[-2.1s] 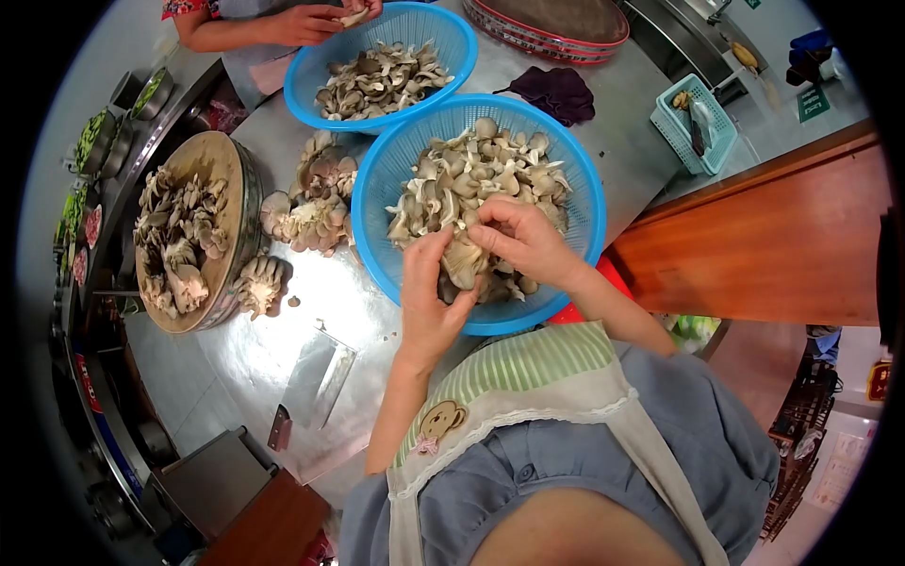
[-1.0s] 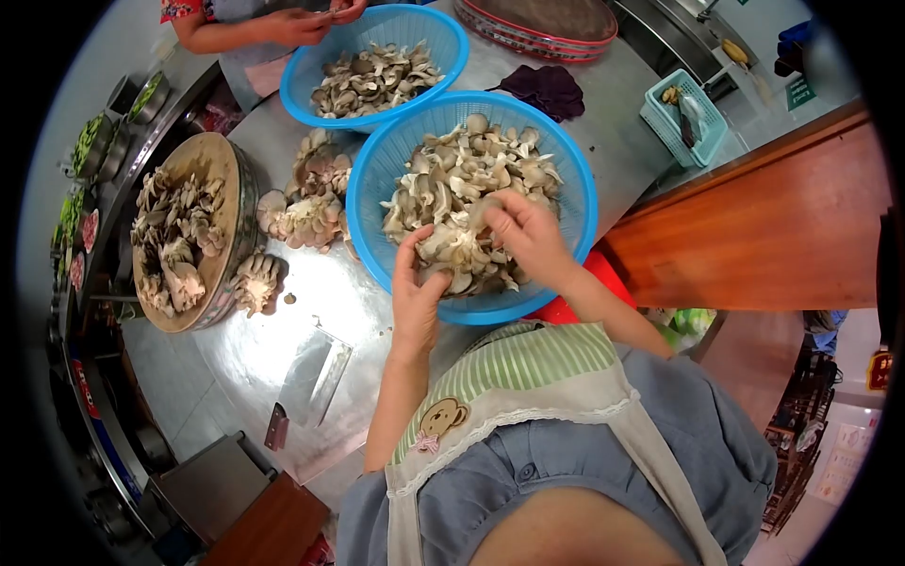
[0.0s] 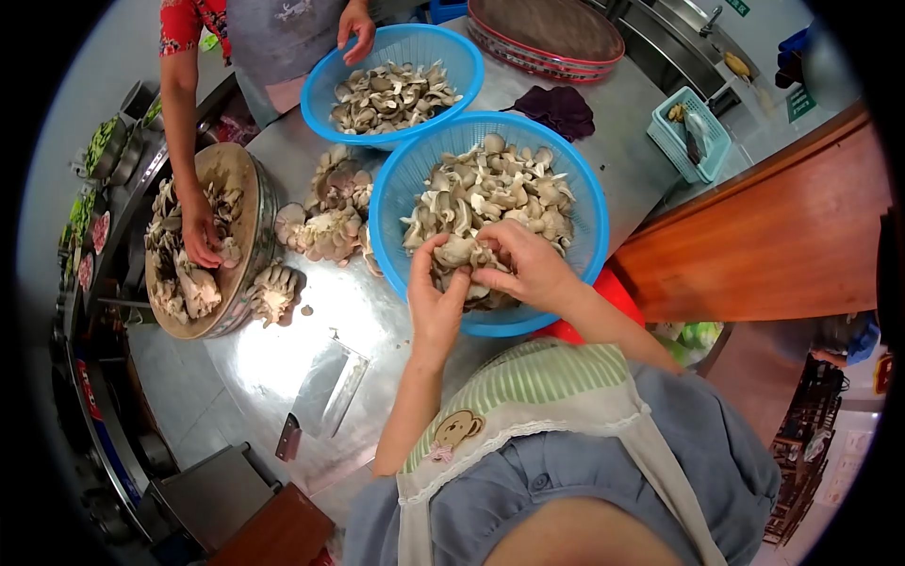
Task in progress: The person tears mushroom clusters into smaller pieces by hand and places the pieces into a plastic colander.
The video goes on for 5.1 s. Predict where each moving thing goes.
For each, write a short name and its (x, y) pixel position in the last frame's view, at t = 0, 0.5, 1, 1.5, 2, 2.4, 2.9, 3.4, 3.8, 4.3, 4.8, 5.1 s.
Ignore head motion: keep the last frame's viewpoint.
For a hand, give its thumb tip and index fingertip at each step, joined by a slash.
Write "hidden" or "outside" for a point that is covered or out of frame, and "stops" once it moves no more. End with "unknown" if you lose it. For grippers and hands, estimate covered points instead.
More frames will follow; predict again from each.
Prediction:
oyster mushroom cluster: (461, 259) (459, 261) (490, 278) (489, 282) (485, 290) (487, 294) (490, 290) (482, 269) (486, 267) (481, 264) (488, 279) (488, 282)
white-stemmed mushroom piece: hidden (502, 246) (493, 228) (494, 215) (486, 238) (488, 241) (494, 250) hidden hidden hidden hidden hidden
left hand: (467, 267)/(451, 236) (456, 266)/(445, 234) (483, 290)/(487, 250) (482, 288)/(490, 252) (481, 293)/(492, 262) (484, 298)/(494, 272) (484, 294)/(492, 270) (470, 279)/(472, 243) (483, 268)/(477, 241) (470, 265)/(472, 230) (480, 275)/(492, 249) (479, 279)/(490, 250)
right hand: (483, 269)/(485, 242) (504, 227)/(496, 225) (497, 232)/(493, 214) (502, 221)/(505, 208) (496, 243)/(492, 224) (494, 252)/(484, 234) (494, 261)/(488, 243) (508, 247)/(503, 209) (501, 254)/(496, 235) (529, 206)/(522, 194) (500, 236)/(493, 226) (517, 208)/(512, 208)

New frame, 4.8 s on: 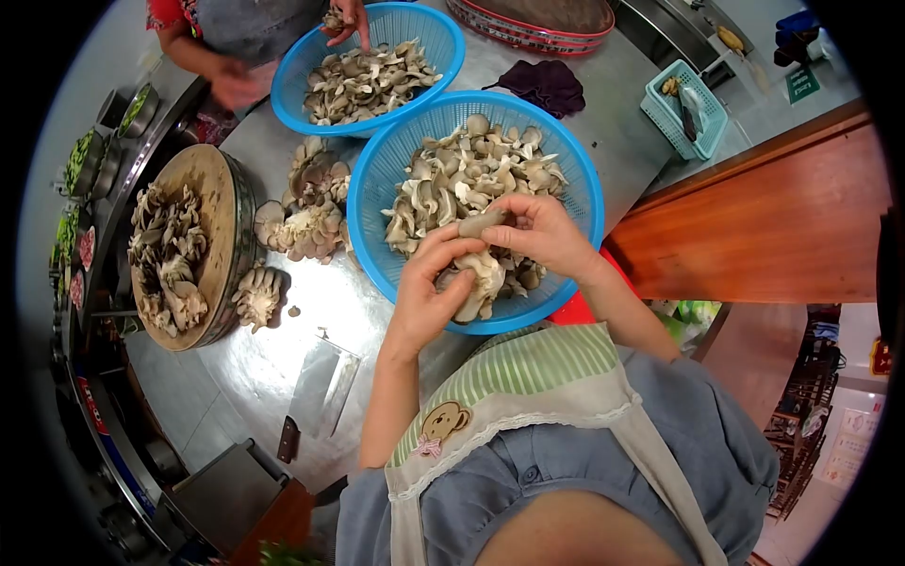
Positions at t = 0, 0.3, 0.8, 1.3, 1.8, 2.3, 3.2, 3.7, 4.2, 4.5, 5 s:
oyster mushroom cluster: (477, 280) (476, 285) (443, 253) (468, 238) (470, 261) (479, 278) (464, 262) (476, 263) (429, 265) (454, 256) (424, 241)
left hand: (468, 276)/(479, 248) (466, 282)/(477, 250) (445, 264)/(429, 219) (477, 266)/(460, 226) (471, 268)/(469, 241) (472, 292)/(484, 245) (490, 288)/(452, 218) (490, 276)/(464, 233) (453, 254)/(446, 249) (485, 256)/(477, 250) (433, 227)/(430, 202)
right hand: (487, 233)/(480, 221) (505, 200)/(500, 199) (511, 240)/(505, 206) (477, 259)/(469, 211) (492, 230)/(486, 205) (498, 246)/(476, 208) (490, 271)/(478, 238) (472, 287)/(479, 237) (510, 220)/(502, 220) (490, 243)/(487, 240) (501, 241)/(501, 201)

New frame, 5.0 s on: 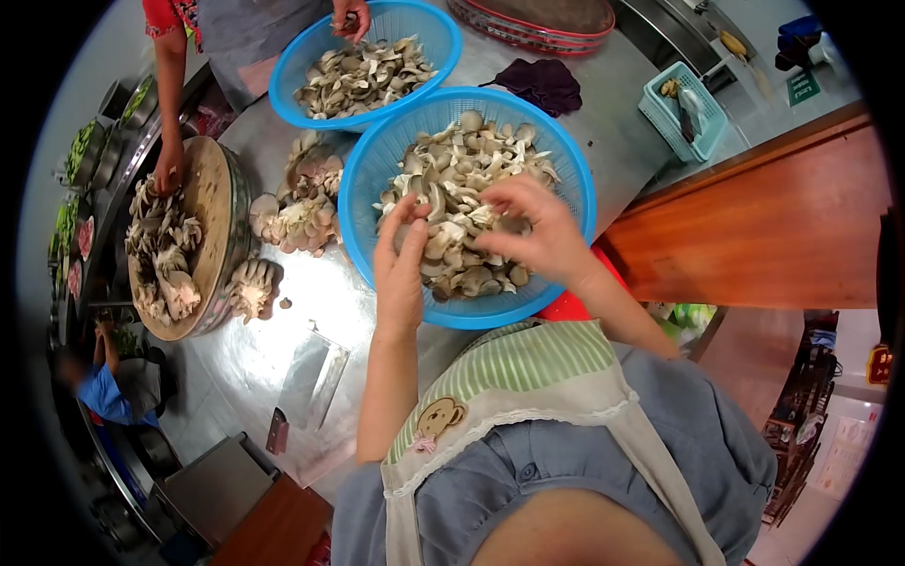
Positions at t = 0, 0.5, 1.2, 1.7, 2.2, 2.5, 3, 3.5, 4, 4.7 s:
oyster mushroom cluster: (410, 233) (443, 233) (444, 239) (428, 240) (451, 223) (467, 241) (461, 241) hidden hidden hidden
left hand: (419, 219)/(417, 195) (452, 248)/(441, 205) (447, 248)/(428, 195) (447, 246)/(437, 214) (442, 229)/(440, 201) (469, 244)/(461, 223) (473, 256)/(467, 237) (650, 496)/(725, 463) outside (274, 309)/(267, 304)
right hand: (486, 234)/(487, 195) (474, 244)/(463, 214) (486, 215)/(492, 177) (499, 195)/(491, 193) (479, 249)/(478, 222) (491, 253)/(490, 227) (499, 222)/(493, 223) (485, 232)/(485, 190) (466, 217)/(459, 176) (471, 210)/(477, 177)

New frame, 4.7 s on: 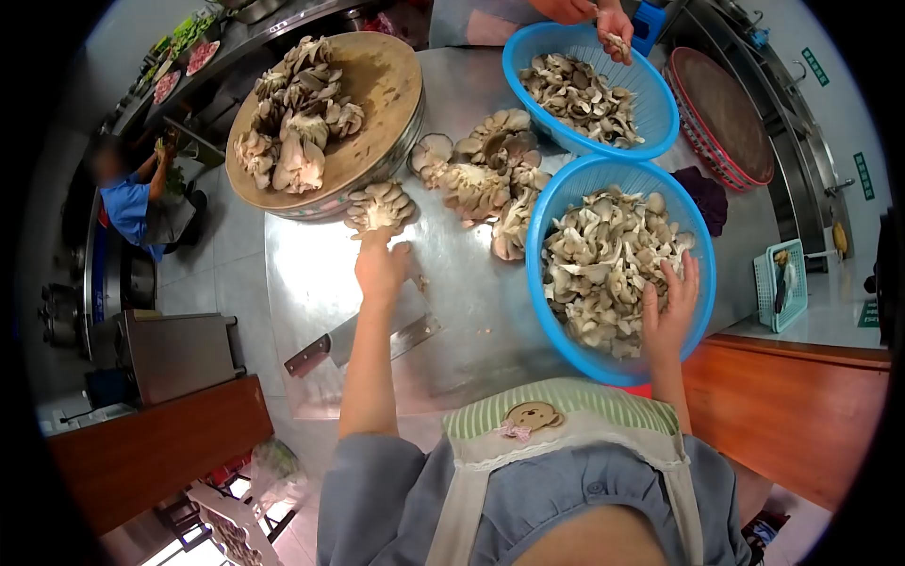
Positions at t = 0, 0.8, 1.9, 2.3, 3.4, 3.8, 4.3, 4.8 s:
round oyster mushroom cluster: (474, 190) (483, 184) (450, 241) (476, 296) (469, 330) stops
left hand: (399, 247)/(395, 238) (490, 202)/(471, 160) (452, 265)/(427, 232) (475, 330)/(459, 283) (467, 367)/(449, 332) (469, 364)/(449, 336) (471, 365)/(453, 341) (470, 366)/(453, 343)
right hand: (649, 284)/(667, 262) (647, 300)/(652, 284) (566, 343)/(559, 328) (558, 350)/(543, 331) (479, 369)/(471, 344) (470, 354)/(456, 337) (472, 355)/(464, 346) (481, 345)/(479, 338)

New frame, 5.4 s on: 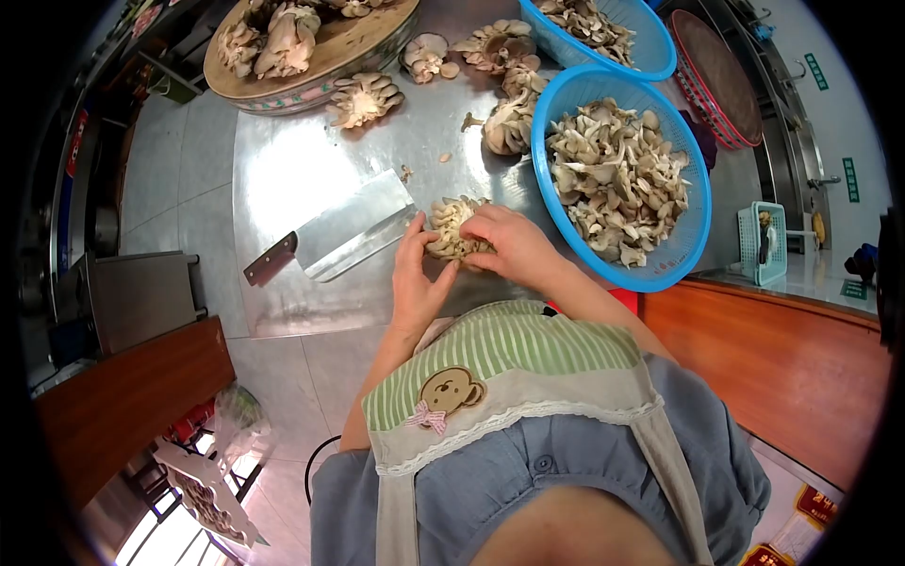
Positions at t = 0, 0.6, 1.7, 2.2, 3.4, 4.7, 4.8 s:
round oyster mushroom cluster: (455, 228) (455, 227) (458, 249) (458, 249) (484, 228) stops
small oyster mushroom clump: hidden hidden hidden hidden (557, 179) (656, 188) (619, 182)
left hand: (455, 263)/(436, 236) (453, 260)/(436, 232) (455, 267)/(440, 228) (447, 269)/(430, 232) (563, 200)/(532, 129) (646, 203)/(653, 184) (627, 191)/(626, 175)
right hand: (473, 250)/(471, 234) (476, 244)/(475, 238) (476, 242)/(470, 222) (491, 221)/(492, 218) (584, 189)/(575, 171) (680, 181)/(666, 173) (693, 176)/(680, 169)

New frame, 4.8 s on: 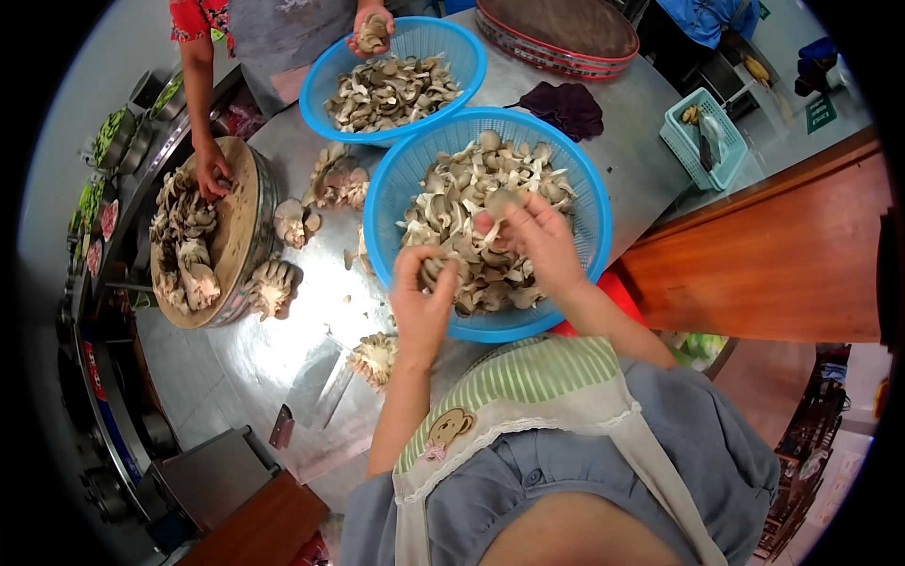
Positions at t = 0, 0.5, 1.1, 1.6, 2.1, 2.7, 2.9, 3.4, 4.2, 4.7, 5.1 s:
round oyster mushroom cluster: (376, 359) (376, 359) (376, 359) (376, 359) (376, 359) (363, 362) (378, 334) (533, 247) (550, 208) (478, 225) (457, 254)
small oyster mushroom clump: (440, 269) (462, 267) (468, 242) hidden hidden hidden hidden hidden hidden hidden hidden
left hand: (454, 270)/(442, 258) (468, 275)/(454, 225) (467, 259)/(451, 232) (453, 270)/(443, 251) outside (254, 422)/(239, 398) (287, 379)/(280, 361) (401, 301)/(366, 263) (451, 239)/(445, 196) (446, 253)/(431, 213) (457, 274)/(430, 233)
right hand: (502, 210)/(492, 208) (462, 284)/(463, 268) (486, 223)/(481, 233) (512, 199)/(509, 194) (399, 372)/(381, 350) (366, 387)/(352, 342) (386, 371)/(372, 302) (554, 258)/(543, 221) (571, 215)/(559, 180) (485, 275)/(490, 188) (481, 277)/(484, 215)

